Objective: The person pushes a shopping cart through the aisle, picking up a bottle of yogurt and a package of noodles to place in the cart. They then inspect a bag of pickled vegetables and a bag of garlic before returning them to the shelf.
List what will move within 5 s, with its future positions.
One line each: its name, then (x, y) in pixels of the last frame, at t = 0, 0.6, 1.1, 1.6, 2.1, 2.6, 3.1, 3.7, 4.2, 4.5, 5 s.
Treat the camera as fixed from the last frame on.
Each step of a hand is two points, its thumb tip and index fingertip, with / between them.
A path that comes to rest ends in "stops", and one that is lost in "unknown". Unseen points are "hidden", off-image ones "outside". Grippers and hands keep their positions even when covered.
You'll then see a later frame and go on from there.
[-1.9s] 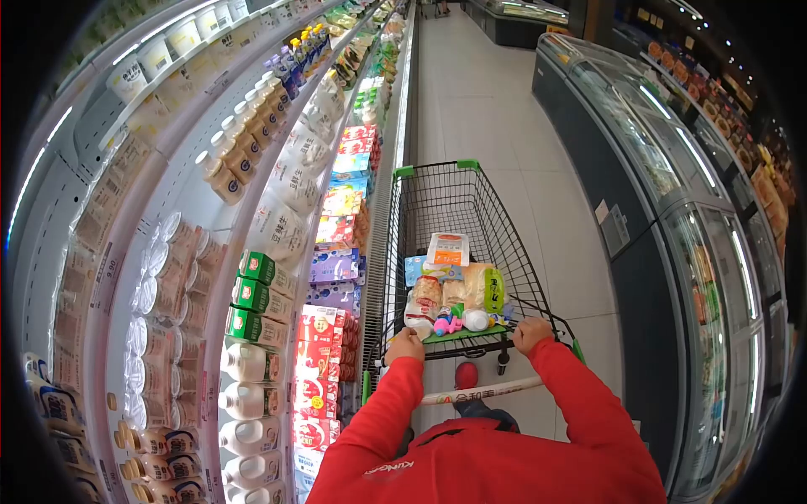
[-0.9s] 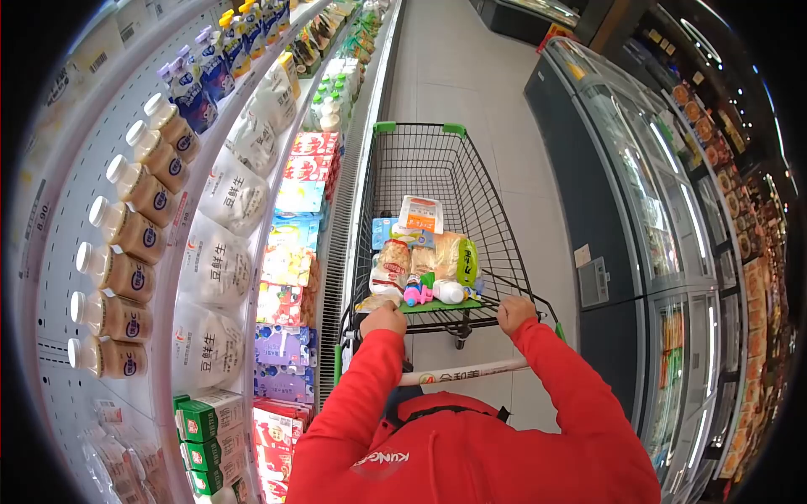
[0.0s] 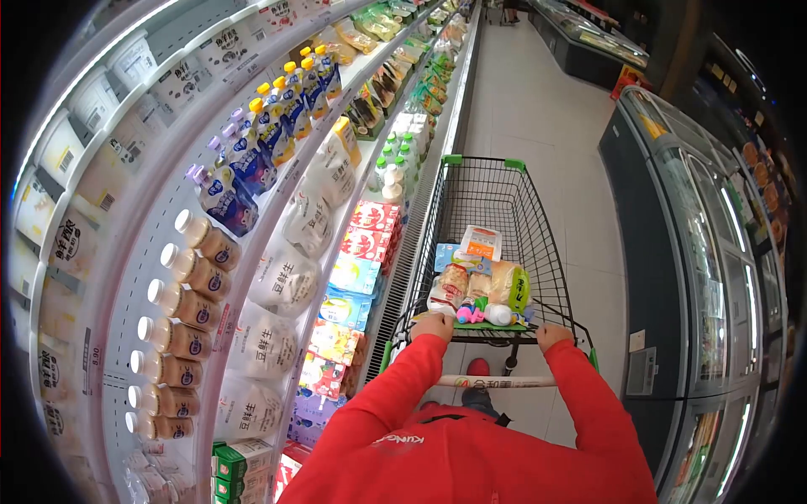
black wire shopping cart with green corners: (484, 262) (486, 249) (488, 235) (500, 217) (505, 183) (500, 143) (506, 117) (518, 90) (515, 73) (511, 67) (509, 55)
left hand: (447, 315)/(441, 319) (448, 298)/(450, 302) (449, 279)/(450, 281) (454, 255)/(447, 263) (463, 217)/(457, 230) (474, 175)/(468, 188) (481, 138)/(477, 149) (491, 104)/(487, 112) (494, 86)/(491, 95) (497, 80)/(493, 86) (497, 66)/(493, 72)
right hand: (540, 328)/(543, 333) (542, 307)/(544, 312) (540, 291)/(543, 295) (542, 277)/(545, 284) (546, 237)/(548, 245) (546, 188)/(548, 195) (546, 154)/(548, 162) (543, 117)/(546, 126) (541, 93)/(544, 99) (540, 87)/(543, 93) (536, 73)/(538, 77)

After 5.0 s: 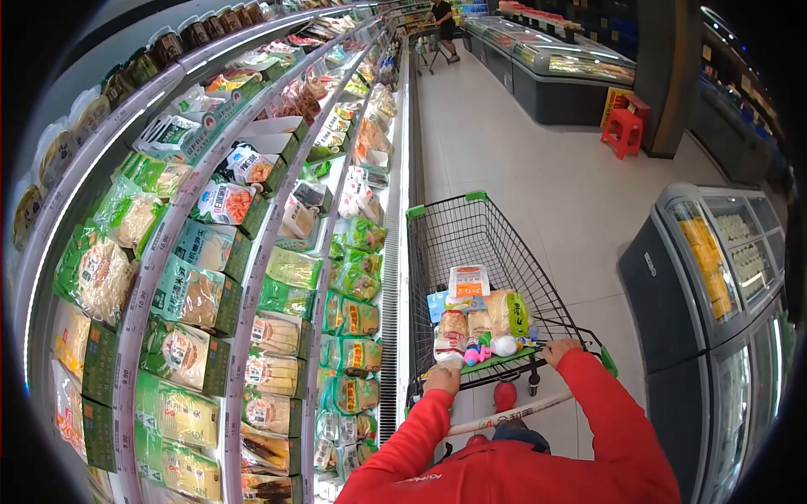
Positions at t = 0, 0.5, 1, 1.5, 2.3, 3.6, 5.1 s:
black wire shopping cart with green corners: (479, 296) (473, 218) (455, 178) (438, 149) (438, 117) (431, 85) (443, 61)
left hand: (455, 369)/(448, 377) (445, 279)/(440, 290) (435, 220)/(432, 233) (420, 176)/(420, 188) (413, 135)/(414, 146) (412, 100)/(413, 107) (427, 76)/(424, 81)
right hand: (547, 349)/(551, 350) (526, 258)/(532, 263) (502, 205)/(510, 211) (484, 167)/(489, 172) (471, 130)/(476, 136) (458, 92)/(461, 95) (468, 61)/(470, 63)

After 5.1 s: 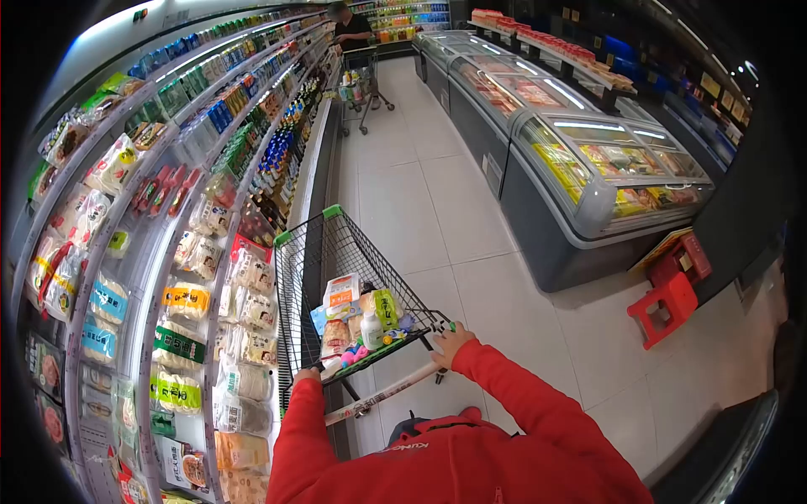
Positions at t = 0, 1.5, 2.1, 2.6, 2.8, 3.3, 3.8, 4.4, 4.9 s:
black wire shopping cart with green corners: (353, 302) (394, 223) (393, 217) (370, 238) (364, 240) (351, 218) (343, 235) (326, 271) (318, 315)
left hand: (312, 368)/(307, 376) (444, 312)/(441, 321) (452, 261)/(450, 272) (439, 256)/(439, 261) (432, 254)/(433, 259) (387, 215)/(390, 227) (397, 222)/(406, 227) (382, 249)/(384, 250) (368, 271)/(375, 275)
right hand: (434, 357)/(439, 340) (474, 174)/(463, 170) (424, 150)/(423, 151) (392, 166)/(383, 164) (381, 167)/(370, 167) (346, 172)/(329, 174) (324, 194)/(308, 200) (297, 221)/(288, 227) (285, 151)/(276, 152)

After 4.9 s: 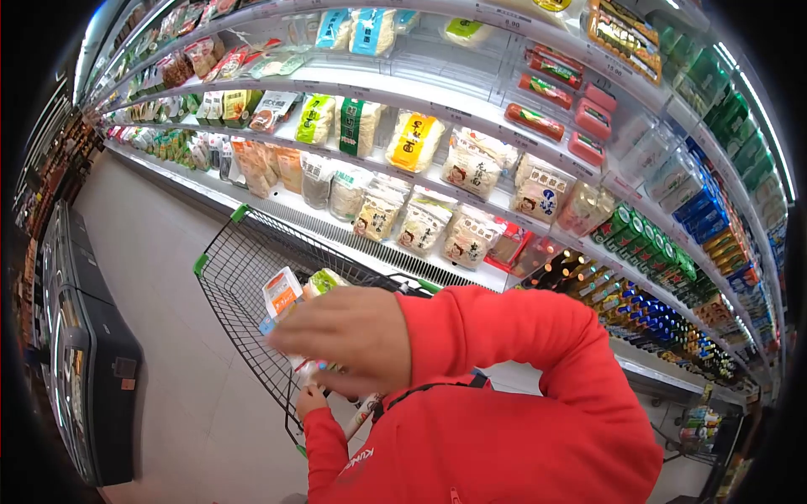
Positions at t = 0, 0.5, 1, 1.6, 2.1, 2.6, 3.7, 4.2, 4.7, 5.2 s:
black wire shopping cart with green corners: (293, 302) (299, 286) (293, 256) (247, 246) (200, 248) (178, 247) (198, 242) (203, 237) (208, 261) (208, 261)
noodle pack with lime-green label: (325, 282) (325, 282) (325, 282) (325, 282) (325, 282) (325, 282) (325, 282) (325, 282) (325, 282) (260, 276)
left hand: (310, 386)/(312, 390) (297, 364)/(300, 371) (291, 351)/(296, 356) (248, 332)/(252, 337) (216, 286)/(215, 286) (188, 285)/(187, 287) (201, 280)/(203, 285) (209, 287)/(208, 292) (235, 285)/(235, 287) (229, 270)/(231, 274)
right hand: (322, 373)/(276, 342) (516, 299)/(488, 304) (400, 269)/(396, 267) (334, 252)/(345, 253) (273, 261)/(283, 261) (259, 256)/(245, 254) (330, 218)/(342, 224) (351, 226)/(359, 227) (332, 259)/(345, 263) (348, 244)/(358, 252)

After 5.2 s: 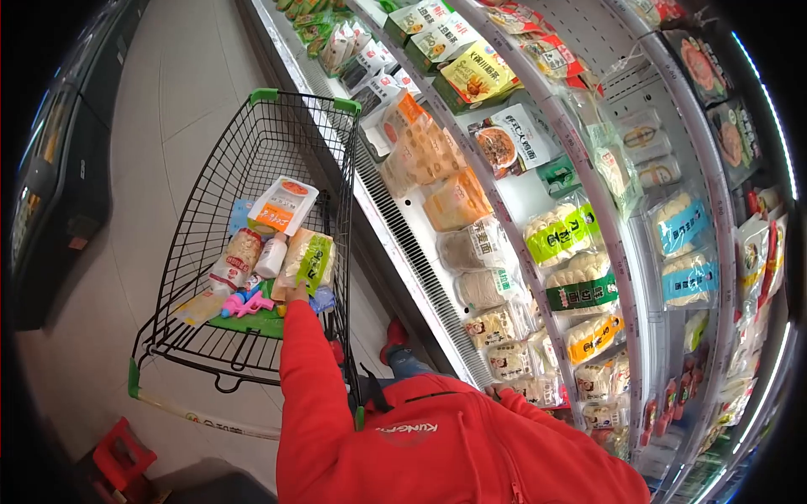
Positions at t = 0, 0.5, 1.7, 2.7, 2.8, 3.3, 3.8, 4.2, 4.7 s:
noodle pack with lime-green label: (308, 263) (303, 247) (534, 336) (674, 379) (674, 372) (675, 350) (687, 350) stops
left hand: (301, 279)/(299, 280) (285, 241)/(286, 238) (515, 363)/(516, 331) (665, 374)/(674, 356) (669, 368)/(677, 351) (675, 346)/(685, 331) (668, 342)/(677, 341) (298, 409)/(300, 410) (303, 425)/(305, 427)
right hand: (484, 385)/(484, 393) (469, 359)/(467, 366) (546, 366)/(534, 339) (659, 393)/(668, 385) (664, 387)/(670, 380) (674, 359)/(677, 356) (670, 392)/(685, 387) (515, 386)/(521, 390) (354, 411)/(353, 389)

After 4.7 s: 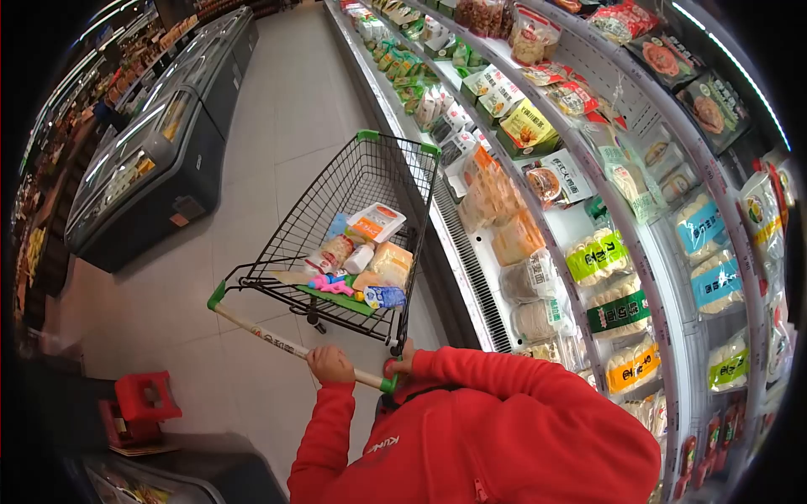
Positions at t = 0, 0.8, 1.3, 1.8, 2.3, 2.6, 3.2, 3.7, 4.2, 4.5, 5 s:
black wire shopping cart with green corners: (353, 246) (369, 218) (386, 217) (379, 211) (367, 197) (362, 189) (348, 161) (341, 149) (324, 142) (326, 173) (326, 173)
white and orange food package: (373, 224) (373, 224) (373, 224) (373, 224) (373, 224) (373, 224) (373, 224) (373, 224) (373, 224) (345, 173) (343, 163)
left hand: (339, 351)/(339, 355) (340, 287)/(340, 279) (340, 280)/(338, 282) (348, 277)/(342, 281) (340, 259)/(336, 263) (321, 240)/(320, 244) (390, 202)/(384, 198) (354, 202)/(350, 205) (352, 156)/(349, 157) (343, 176)/(344, 179) (337, 151)/(337, 154)
right hand: (386, 369)/(393, 358) (468, 314)/(476, 290) (478, 295)/(482, 281) (481, 284)/(485, 275) (470, 268)/(478, 264) (452, 253)/(458, 255) (406, 231)/(400, 237) (490, 258)/(489, 261) (439, 160)/(435, 162) (366, 120)/(363, 122) (356, 127)/(351, 127)

